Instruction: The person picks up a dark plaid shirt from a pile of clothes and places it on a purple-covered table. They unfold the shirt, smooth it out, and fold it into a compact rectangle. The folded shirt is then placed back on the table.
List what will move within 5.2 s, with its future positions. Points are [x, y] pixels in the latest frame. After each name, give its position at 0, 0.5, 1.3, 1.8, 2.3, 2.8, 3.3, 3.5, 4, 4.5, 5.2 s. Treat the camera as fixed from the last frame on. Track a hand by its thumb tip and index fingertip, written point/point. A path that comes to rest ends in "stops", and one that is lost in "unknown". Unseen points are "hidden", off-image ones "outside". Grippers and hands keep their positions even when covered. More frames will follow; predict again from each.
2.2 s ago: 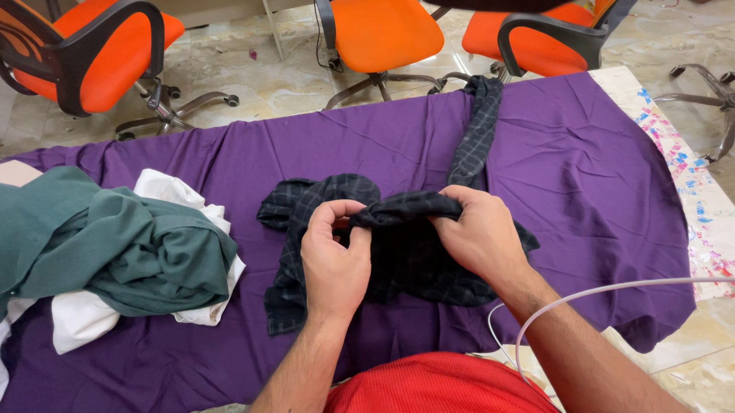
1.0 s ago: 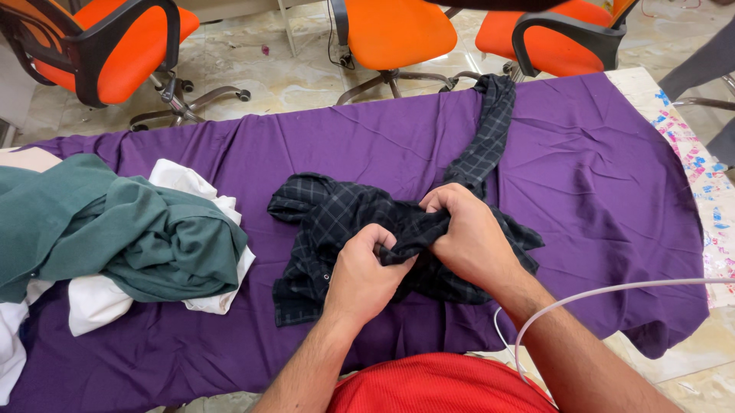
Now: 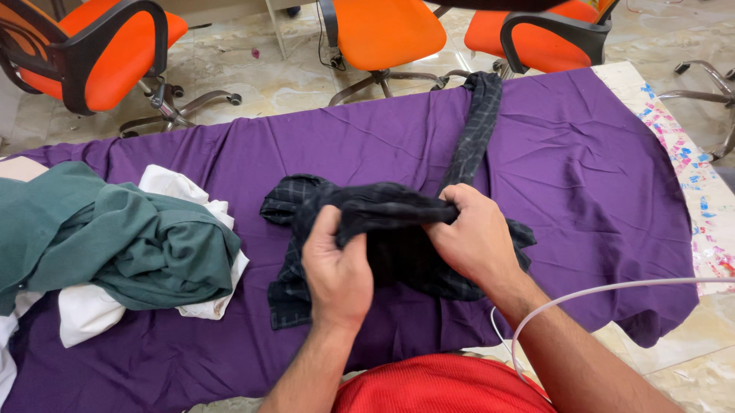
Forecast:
dark plaid shirt: [393, 229] [356, 221] [368, 223] [386, 218] [434, 176] [363, 179] [384, 228] [393, 215] [375, 200] [376, 162] [376, 201]
left hand: [362, 220]/[366, 226] [248, 188]/[240, 167] [341, 197]/[347, 180] [393, 231]/[372, 189] [320, 208]/[314, 206] [252, 68]/[257, 97] [458, 280]/[448, 283] [433, 295]/[413, 251] [223, 188]/[224, 174] [196, 37]/[163, 9] [383, 307]/[366, 247]
right hand: [428, 212]/[440, 214] [442, 206]/[469, 213] [432, 225]/[439, 212] [444, 185]/[425, 166] [666, 81]/[573, 62] [541, 95]/[533, 83] [439, 194]/[401, 214] [467, 171]/[441, 169] [586, 94]/[557, 105] [576, 16]/outside [431, 262]/[433, 232]

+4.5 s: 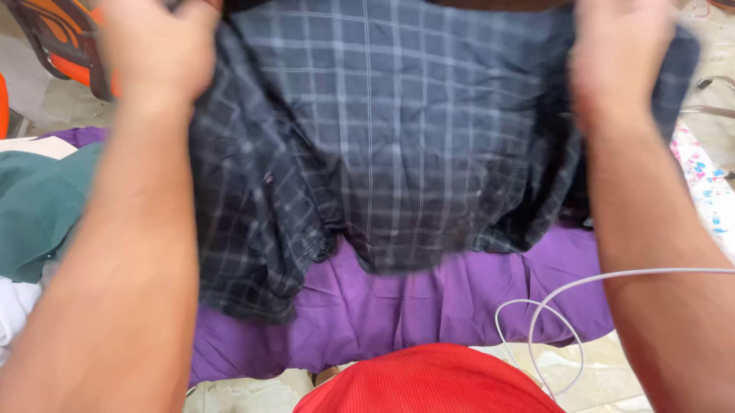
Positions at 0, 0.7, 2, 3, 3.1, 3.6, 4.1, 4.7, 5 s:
dark plaid shirt: [385, 143] [383, 186] [384, 193] [361, 192] [365, 193] [386, 200] [447, 184] [391, 222] [394, 222]
left hand: [219, 14]/outside [385, 288]/[370, 230] [290, 178]/[301, 176] [399, 205]/[407, 198] [388, 190]/[406, 177] [394, 195]/[420, 182] [378, 193]/[400, 187] [369, 263]/[369, 264] [362, 258]/[362, 266]
right hand: [586, 7]/outside [433, 248]/[436, 219] [567, 151]/[556, 148] [416, 200]/[412, 185] [413, 204]/[420, 175] [517, 91]/[526, 73] unknown

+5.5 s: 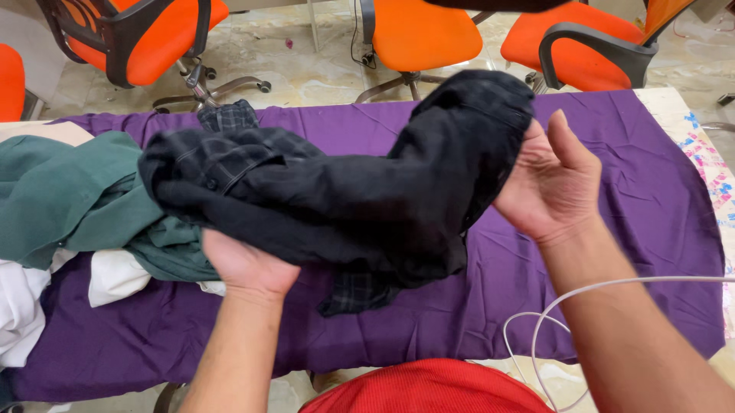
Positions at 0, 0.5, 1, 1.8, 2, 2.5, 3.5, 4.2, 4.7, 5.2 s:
dark plaid shirt: [356, 201] [341, 219] [336, 214] [382, 204] [391, 233] [406, 233] [407, 234] [404, 240] [418, 241] [432, 215]
left hand: [229, 191]/[275, 159] [325, 213]/[370, 205] [357, 216]/[376, 205] [309, 209]/[362, 193] [372, 256]/[418, 267] [417, 283]/[438, 300] [398, 215]/[402, 230] [371, 183]/[395, 182] [330, 161]/[356, 159] [383, 76]/[405, 81]
right hand: [525, 131]/[492, 126] [422, 192]/[399, 208] [401, 228]/[374, 242] [625, 16]/[650, 0] [617, 79]/[629, 77] [469, 264]/[495, 217] [419, 226]/[415, 242] [436, 231]/[427, 213] [542, 185]/[525, 180] [564, 165]/[545, 170]

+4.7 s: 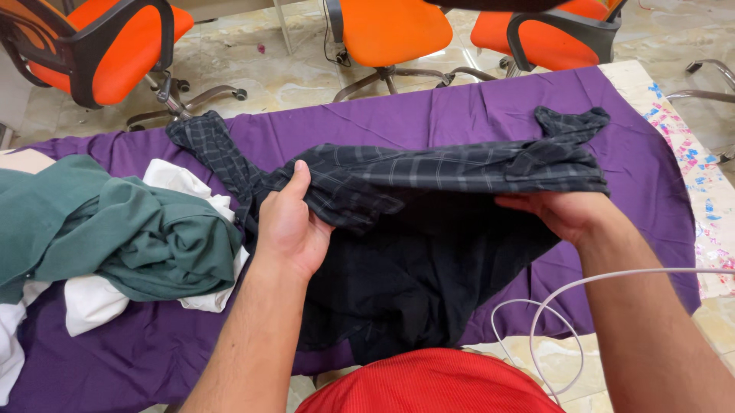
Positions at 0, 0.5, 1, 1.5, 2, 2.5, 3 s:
dark plaid shirt: [396, 235] [405, 208] [384, 233] [384, 240] stops
left hand: [297, 165]/[324, 160] [339, 75]/[362, 78] [429, 187]/[416, 202] [421, 247]/[417, 226] [383, 225]/[373, 225] [366, 233]/[351, 238] [377, 266]/[361, 235]
right hand: [512, 167]/[497, 164] [527, 145]/[513, 152] [421, 212]/[418, 160] [432, 245]/[424, 240] [454, 205]/[454, 201] [498, 176]/[493, 169] [513, 170]/[522, 166]

